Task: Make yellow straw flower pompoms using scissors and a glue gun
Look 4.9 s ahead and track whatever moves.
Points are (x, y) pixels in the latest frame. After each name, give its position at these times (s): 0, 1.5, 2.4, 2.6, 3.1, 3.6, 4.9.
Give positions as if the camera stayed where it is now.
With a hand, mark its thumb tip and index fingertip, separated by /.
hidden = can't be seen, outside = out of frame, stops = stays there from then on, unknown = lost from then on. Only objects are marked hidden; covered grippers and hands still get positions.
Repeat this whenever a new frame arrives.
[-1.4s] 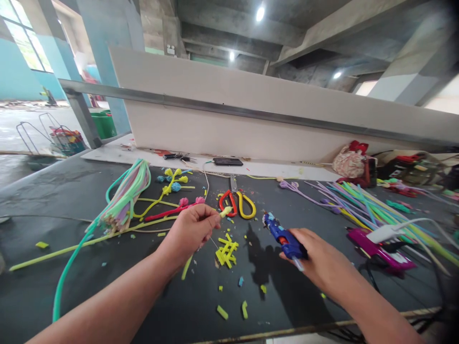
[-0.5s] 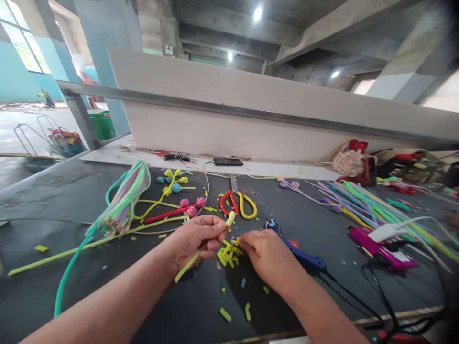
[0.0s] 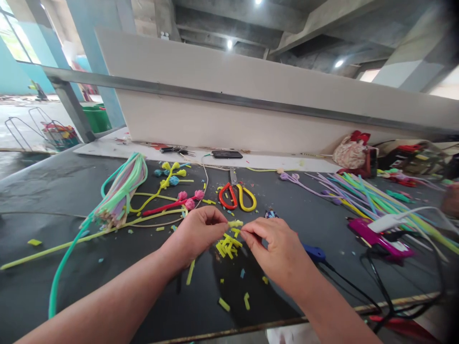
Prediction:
yellow straw flower with stem: (229, 225) (231, 227) (229, 227) (229, 228) (227, 232) (227, 234) (230, 227)
left hand: (229, 225)/(225, 228) (234, 229)/(222, 235) (232, 231)/(223, 238) (231, 231)/(223, 238) (230, 235)/(224, 240) (228, 238)/(224, 244) (232, 231)/(223, 238)
right hand: (245, 231)/(243, 239) (244, 227)/(245, 240) (240, 224)/(245, 233) (242, 226)/(244, 234) (250, 228)/(245, 236) (245, 229)/(245, 237) (239, 226)/(236, 215)

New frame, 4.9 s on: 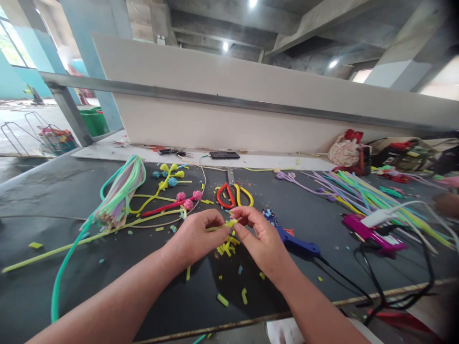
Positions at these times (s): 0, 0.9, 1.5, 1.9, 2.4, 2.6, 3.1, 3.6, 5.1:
yellow straw flower with stem: (227, 226) (221, 217) (223, 217) (228, 227) (232, 236) (232, 237) (231, 238) (232, 236) (228, 224)
short yellow straw piece: hidden (231, 241) (241, 227) (244, 231) (239, 239) (239, 239) (237, 237) (237, 237) (233, 224)
left hand: (229, 229)/(220, 236) (224, 219)/(212, 222) (226, 219)/(217, 227) (221, 230)/(222, 236) (225, 236)/(224, 243) (225, 237)/(225, 243) (225, 237)/(225, 244) (225, 236)/(226, 243) (225, 223)/(221, 228)
right hand: (235, 224)/(232, 214) (241, 240)/(239, 245) (248, 227)/(248, 215) (250, 230)/(258, 217) (248, 238)/(249, 226) (247, 238)/(248, 227) (242, 236)/(245, 224) (242, 236)/(246, 225) (241, 227)/(236, 226)

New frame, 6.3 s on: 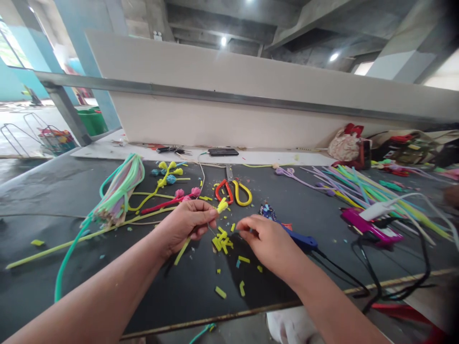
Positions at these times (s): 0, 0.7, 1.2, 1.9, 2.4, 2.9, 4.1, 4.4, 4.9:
yellow straw flower with stem: (219, 209) (222, 213) (231, 229) (233, 234) (235, 233) (233, 234) (230, 221) (228, 222) (226, 214)
short yellow straw piece: hidden (232, 228) (247, 219) (236, 227) (236, 227) (236, 228) (235, 220) hidden hidden
left hand: (221, 212)/(213, 221) (223, 217)/(216, 222) (228, 230)/(224, 232) (228, 232)/(230, 238) (228, 233)/(235, 236) (225, 230)/(227, 235) (226, 219)/(223, 221) (226, 217)/(222, 220) (223, 212)/(221, 221)
right hand: (244, 229)/(242, 235) (238, 230)/(229, 228) (253, 221)/(252, 225) (245, 233)/(246, 239) (243, 232)/(243, 236) (239, 231)/(241, 235) (243, 222)/(235, 219) (244, 222)/(231, 220) (236, 227)/(228, 209)

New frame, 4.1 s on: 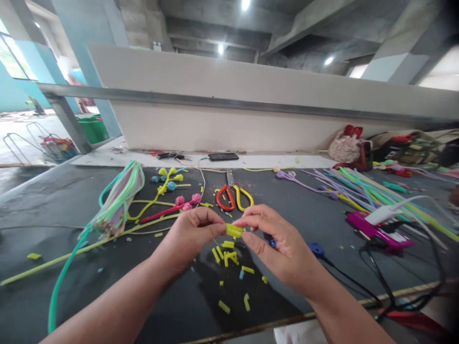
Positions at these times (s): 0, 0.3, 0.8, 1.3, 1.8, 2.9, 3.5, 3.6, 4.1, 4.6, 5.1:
yellow straw flower with stem: (230, 230) (228, 231) (226, 223) (225, 222) (231, 224) (229, 226) (231, 226) (230, 223) (225, 219) (229, 213) (229, 217)
left hand: (227, 227)/(223, 230) (227, 226)/(222, 229) (223, 221)/(221, 230) (225, 221)/(225, 229) (231, 226)/(233, 232) (230, 219)/(229, 238) (238, 231)/(239, 239) (234, 228)/(234, 234) (224, 221)/(218, 226) (231, 218)/(224, 220) (229, 216)/(223, 221)
right hand: (244, 231)/(235, 228) (245, 232)/(232, 230) (237, 237)/(228, 218) (231, 231)/(222, 221) (232, 229)/(229, 224) (228, 227)/(223, 235) (230, 234)/(236, 238) (235, 237)/(237, 236) (249, 255)/(245, 257) (254, 220)/(254, 221) (250, 221)/(247, 225)

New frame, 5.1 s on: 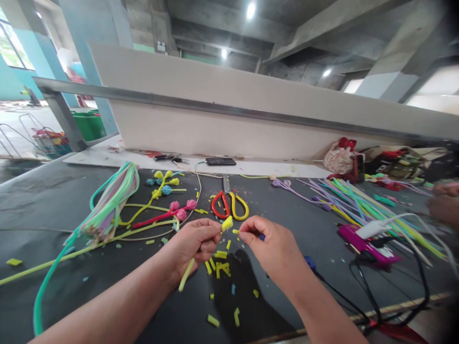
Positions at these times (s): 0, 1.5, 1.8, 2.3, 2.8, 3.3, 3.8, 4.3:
yellow straw flower with stem: (224, 227) (227, 237) (223, 232) (213, 223) (218, 229) (220, 234) (222, 241) (222, 240)
short yellow straw piece: hidden hidden hidden (229, 247) (238, 230) (229, 239) (227, 243) (229, 239)
left hand: (223, 227)/(217, 231) (227, 238)/(224, 243) (226, 230)/(217, 238) (215, 227)/(211, 231) (218, 233)/(213, 236) (223, 234)/(213, 241) (226, 239)/(217, 244) (224, 239)/(217, 244)
right hand: (244, 233)/(241, 237) (239, 236)/(239, 234) (243, 232)/(241, 222) (235, 247)/(227, 246) (243, 232)/(239, 230) (233, 238)/(238, 246) (234, 241)/(237, 248) (234, 241)/(233, 231)

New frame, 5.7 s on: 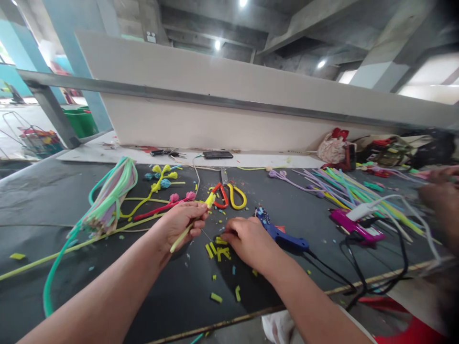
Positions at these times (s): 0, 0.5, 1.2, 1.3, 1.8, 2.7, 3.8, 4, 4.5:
blue hot glue gun: (280, 236) (265, 230) (267, 238) (270, 240) (268, 238) (264, 241) (289, 240) stops
yellow straw flower with stem: (207, 204) (214, 210) (217, 210) (218, 210) (218, 211) (219, 212) (214, 208) (215, 210) (217, 211)
left hand: (208, 210)/(206, 212) (213, 214)/(210, 217) (218, 215)/(214, 220) (218, 216)/(214, 221) (218, 216)/(213, 223) (220, 216)/(214, 222) (216, 214)/(211, 219) (216, 215)/(212, 221) (218, 218)/(215, 222)
right hand: (230, 231)/(228, 236) (289, 244)/(270, 221) (262, 247)/(261, 239) (259, 245)/(263, 242) (257, 243)/(270, 248) (256, 248)/(264, 247) (227, 241)/(221, 242) (227, 241)/(221, 244) (229, 238)/(217, 234)

